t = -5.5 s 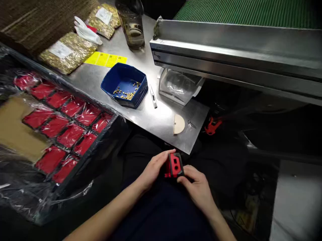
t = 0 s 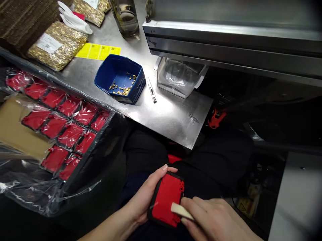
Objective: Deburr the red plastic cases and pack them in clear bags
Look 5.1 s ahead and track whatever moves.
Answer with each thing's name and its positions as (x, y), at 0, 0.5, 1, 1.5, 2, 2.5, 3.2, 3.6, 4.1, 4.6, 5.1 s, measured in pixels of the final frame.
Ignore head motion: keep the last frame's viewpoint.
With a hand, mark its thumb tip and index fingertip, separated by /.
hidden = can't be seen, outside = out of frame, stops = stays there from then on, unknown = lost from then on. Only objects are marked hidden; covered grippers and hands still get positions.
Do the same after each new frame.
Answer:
beige half-round deburring pad: (182, 212) (177, 203) (176, 205) (177, 205) (180, 199) (178, 203) (177, 196) (174, 207) (175, 200) (179, 199) (163, 191)
left hand: (165, 164)/(175, 170) (168, 168)/(179, 176) (171, 171)/(178, 177) (172, 169)/(179, 176) (171, 168)/(178, 175) (170, 169)/(178, 176) (171, 168)/(178, 176) (171, 167)/(179, 175) (171, 166)/(178, 174) (168, 164)/(177, 174) (169, 166)/(175, 175)
right hand: (186, 217)/(183, 216) (184, 212)/(182, 217) (184, 213)/(187, 223) (183, 212)/(185, 222) (186, 208)/(185, 213) (182, 209)/(184, 219) (181, 204)/(185, 213) (182, 208)/(183, 215) (182, 200)/(186, 208) (179, 198)/(182, 204) (170, 199)/(173, 200)

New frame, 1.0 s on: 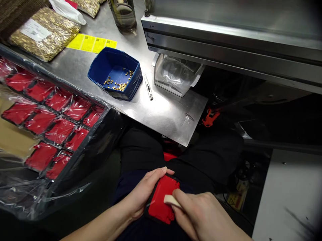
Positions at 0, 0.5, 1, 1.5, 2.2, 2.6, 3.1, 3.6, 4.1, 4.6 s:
red and black plastic case: (163, 199) (164, 198) (164, 196) (163, 197) (163, 196) (164, 196) (163, 194) (161, 192) (160, 196) (147, 169)
beige half-round deburring pad: (172, 201) (173, 201) (175, 195) (173, 199) (173, 192) (170, 203) (172, 195) (175, 195) (159, 187) (174, 114)
left hand: (168, 168)/(175, 174) (168, 166)/(175, 172) (168, 165)/(175, 172) (167, 165)/(174, 173) (167, 165)/(174, 173) (168, 164)/(175, 172) (167, 162)/(174, 171) (164, 161)/(173, 171) (166, 163)/(171, 172) (141, 148)/(151, 148)
right hand: (180, 208)/(183, 217) (179, 207)/(181, 217) (181, 203)/(181, 209) (178, 204)/(180, 214) (177, 200)/(180, 208) (178, 203)/(179, 210) (178, 196)/(181, 203) (175, 194)/(178, 200) (166, 195)/(169, 196) (193, 116)/(192, 116)

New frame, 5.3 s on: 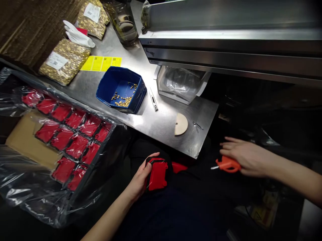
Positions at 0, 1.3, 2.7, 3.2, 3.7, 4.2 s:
red and black plastic case: (157, 174) (168, 185) (169, 131) stops
orange air blow gun: (228, 165) (216, 208) (215, 124) (227, 123) stops
left hand: (152, 161)/(157, 155) (168, 196)/(165, 157) (116, 91)/(116, 93) (129, 84)/(126, 84) (171, 131)/(167, 127) (222, 204)/(206, 167)
right hand: (237, 163)/(223, 160) (222, 215)/(232, 220) (221, 123)/(214, 116) (227, 153)/(229, 145) (217, 179)/(208, 170) (226, 211)/(212, 204)

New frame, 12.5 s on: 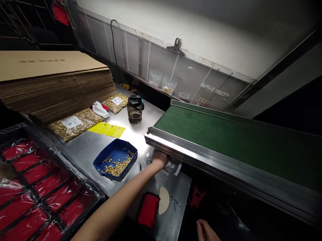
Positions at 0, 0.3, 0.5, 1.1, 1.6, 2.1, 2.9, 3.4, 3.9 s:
red and black plastic case: (148, 210) (148, 210) (148, 210) (148, 210) (148, 210) (148, 210) outside outside outside
clear plastic bag: hidden (174, 189) (175, 197) outside outside outside outside outside outside
left hand: (171, 158)/(169, 156) (172, 175)/(170, 182) (175, 198)/(174, 209) outside (178, 238)/(181, 233) outside outside outside outside

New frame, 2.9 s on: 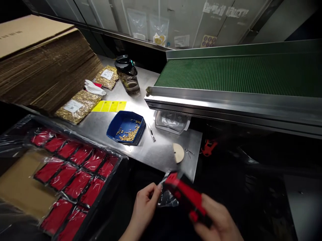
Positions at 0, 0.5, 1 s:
red and black plastic case: (186, 196) (193, 192) (189, 192)
clear plastic bag: (168, 191) (182, 177) (186, 185)
left hand: (161, 185)/(156, 200) (175, 191)/(174, 199) (197, 207)/(198, 211)
right hand: (192, 213)/(187, 211) (195, 205)/(192, 210) (195, 206)/(192, 208)

